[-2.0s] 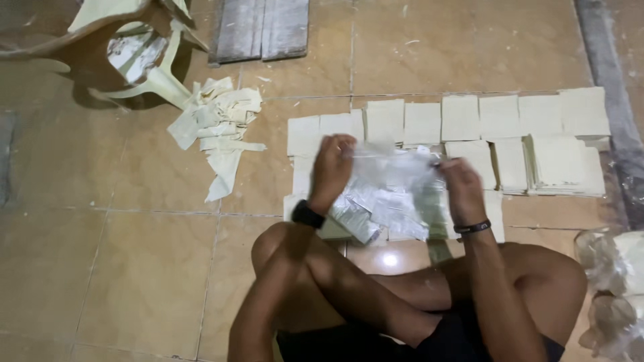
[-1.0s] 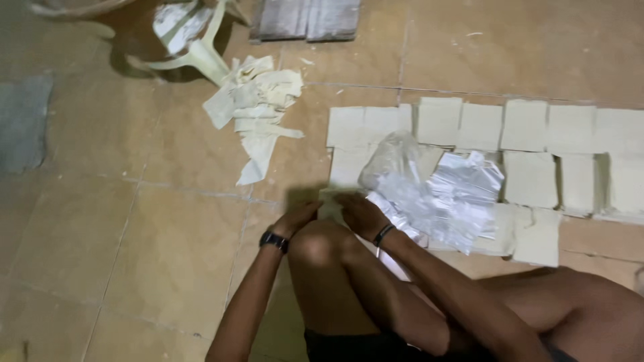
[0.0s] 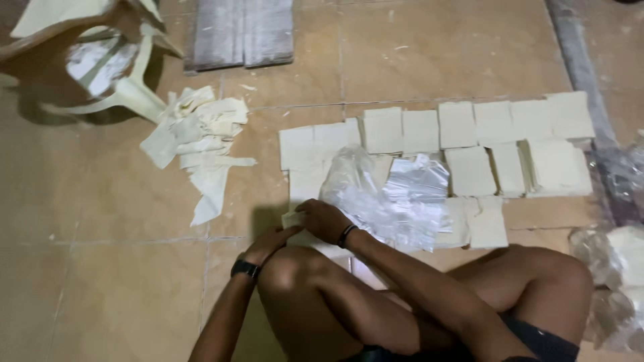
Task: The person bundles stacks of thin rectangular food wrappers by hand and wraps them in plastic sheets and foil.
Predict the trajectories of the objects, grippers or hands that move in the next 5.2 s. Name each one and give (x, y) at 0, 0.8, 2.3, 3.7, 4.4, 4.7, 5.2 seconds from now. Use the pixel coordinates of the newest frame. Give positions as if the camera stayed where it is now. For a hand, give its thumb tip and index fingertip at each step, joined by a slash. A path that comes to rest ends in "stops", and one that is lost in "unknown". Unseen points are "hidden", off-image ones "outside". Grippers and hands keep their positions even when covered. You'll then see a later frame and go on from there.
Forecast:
stack of pale dough wrappers: (300, 223) (285, 227) (430, 269) (422, 254) (440, 232) (443, 228) (446, 230)
clear plastic bag: (354, 184) (354, 184) (395, 197) (389, 222) (404, 215) (405, 217) (435, 221)
left hand: (314, 224)/(296, 231) (277, 231)/(254, 212) (400, 196)/(398, 197) (436, 251)/(431, 246) (449, 263)/(431, 267) (438, 268)/(434, 269) (464, 213)/(435, 205)
right hand: (305, 218)/(298, 207) (341, 225)/(332, 218) (432, 256)/(414, 258) (424, 238)/(411, 239) (451, 226)/(432, 226) (441, 230)/(438, 224) (434, 239)/(438, 225)

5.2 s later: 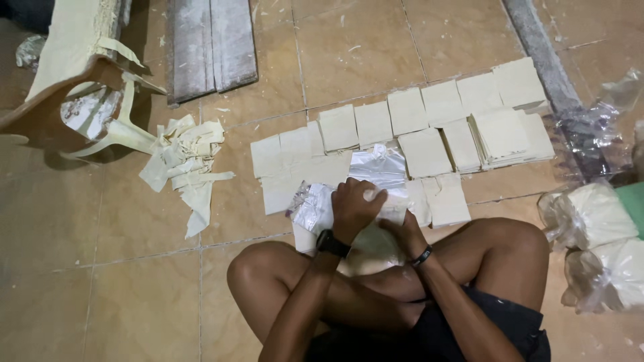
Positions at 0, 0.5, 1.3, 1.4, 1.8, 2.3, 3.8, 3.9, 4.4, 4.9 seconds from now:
stack of pale dough wrappers: (386, 208) (395, 201) (395, 200) (388, 193) (374, 187) (374, 194) (376, 185) stops
clear plastic bag: (379, 202) (386, 201) (403, 208) (397, 202) (381, 197) (378, 202) (376, 187) stops
left hand: (389, 190)/(371, 186) (431, 227)/(422, 201) (405, 275)/(400, 273) (408, 261)/(393, 244) (379, 257)/(376, 255) (389, 239)/(384, 234) (369, 176)/(364, 173) (369, 177)/(364, 173) (388, 189)/(387, 180) (378, 178)/(381, 193)
right hand: (377, 218)/(383, 206) (391, 226)/(386, 212) (393, 216)/(401, 194) (378, 208)/(392, 183) (390, 183)/(377, 185) (411, 222)/(428, 212) (385, 181)/(389, 171) (384, 182)/(387, 174) (382, 182)/(379, 176) (386, 182)/(386, 175)

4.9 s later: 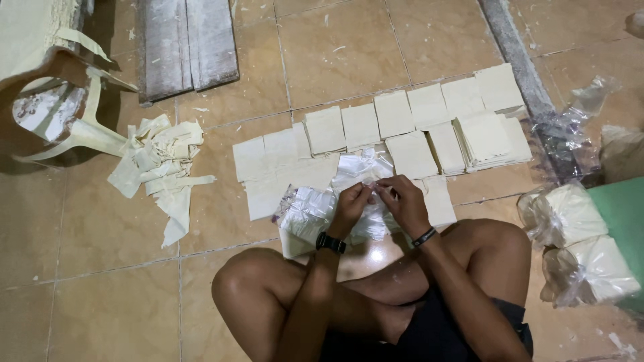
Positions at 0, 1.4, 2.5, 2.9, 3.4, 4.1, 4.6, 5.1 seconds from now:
left hand: (372, 185)/(375, 200) (368, 191)/(373, 194) (357, 230)/(354, 241) (377, 203)/(374, 210) (374, 207)/(376, 202) (379, 201)/(380, 207) (378, 201)/(383, 205) (374, 200)/(379, 202)
right hand: (379, 189)/(378, 181) (373, 194)/(380, 190) (392, 189)/(391, 191) (395, 198)/(393, 199) (375, 191)/(375, 192) (386, 201)/(382, 198) (389, 196)/(387, 196) (388, 206)/(387, 189)

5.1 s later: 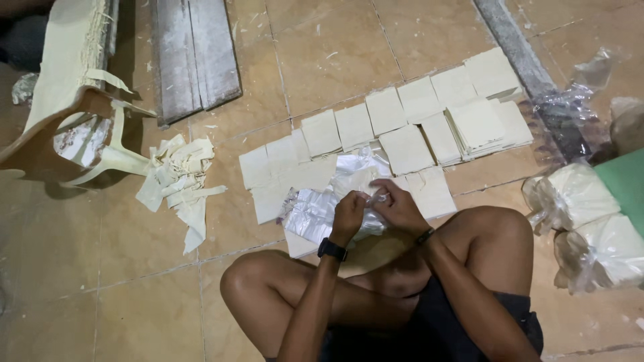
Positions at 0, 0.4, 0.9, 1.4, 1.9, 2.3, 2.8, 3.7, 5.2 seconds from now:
stack of pale dough wrappers: (357, 186) (360, 188) (357, 190) (357, 190) (357, 189) (356, 188) (357, 188) (361, 189) outside
clear plastic bag: (360, 188) (361, 190) (357, 191) (358, 191) (358, 191) (357, 190) (358, 189) (361, 192) (632, 249)
left hand: (363, 195)/(369, 196) (357, 198)/(366, 197) (368, 208)/(372, 208) (384, 238)/(377, 224) (377, 240)/(373, 218) (370, 210)/(366, 208) (368, 207)/(362, 215) (359, 193)/(331, 193) (467, 191)/(460, 181)
right hand: (376, 199)/(375, 183) (370, 202)/(372, 204) (373, 210)/(369, 206) (370, 206)/(370, 207) (372, 208)/(369, 209) (373, 204)/(371, 208) (374, 207)/(370, 203) (367, 179)/(385, 179) outside

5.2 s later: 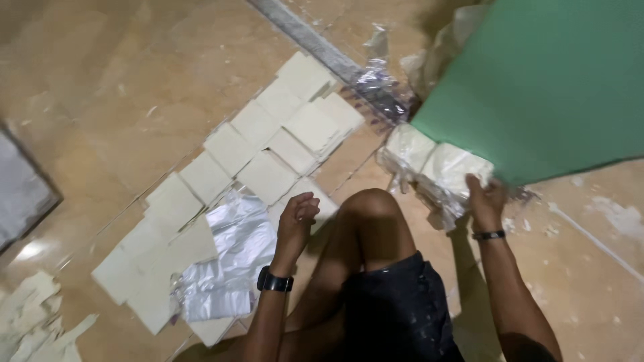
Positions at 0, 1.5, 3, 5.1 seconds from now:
stack of pale dough wrappers: (458, 171) (399, 215) stops
clear plastic bag: (453, 179) (393, 224) stops
clear plastic bag: hidden (221, 243) (223, 260) (275, 182)
left hand: (316, 203)/(310, 193) (232, 270)/(227, 278) (207, 267)/(193, 272) (269, 273)/(248, 262)
right hand: (468, 174)/(487, 183) (239, 269)/(247, 272) (235, 251)/(240, 261) (278, 121)/(273, 139)

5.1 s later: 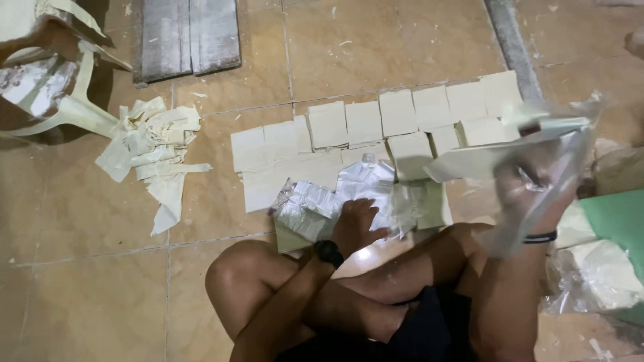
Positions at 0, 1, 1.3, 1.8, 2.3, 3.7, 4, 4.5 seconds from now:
clear plastic bag: (523, 166) (390, 204) (377, 235) (383, 218) stops
left hand: (390, 234)/(377, 213) (368, 182)/(374, 193) (381, 205)/(380, 220) (383, 209)/(381, 218) (380, 207)/(380, 214) (385, 212)/(392, 201) (384, 211)/(391, 201) (388, 219)/(392, 204)
right hand: (587, 117)/(578, 130) (416, 191)/(429, 192) (385, 186)/(381, 182) (395, 190)/(386, 207) (388, 202)/(384, 215) (395, 204)/(394, 198) (393, 203)/(392, 200) (393, 204)/(390, 202)

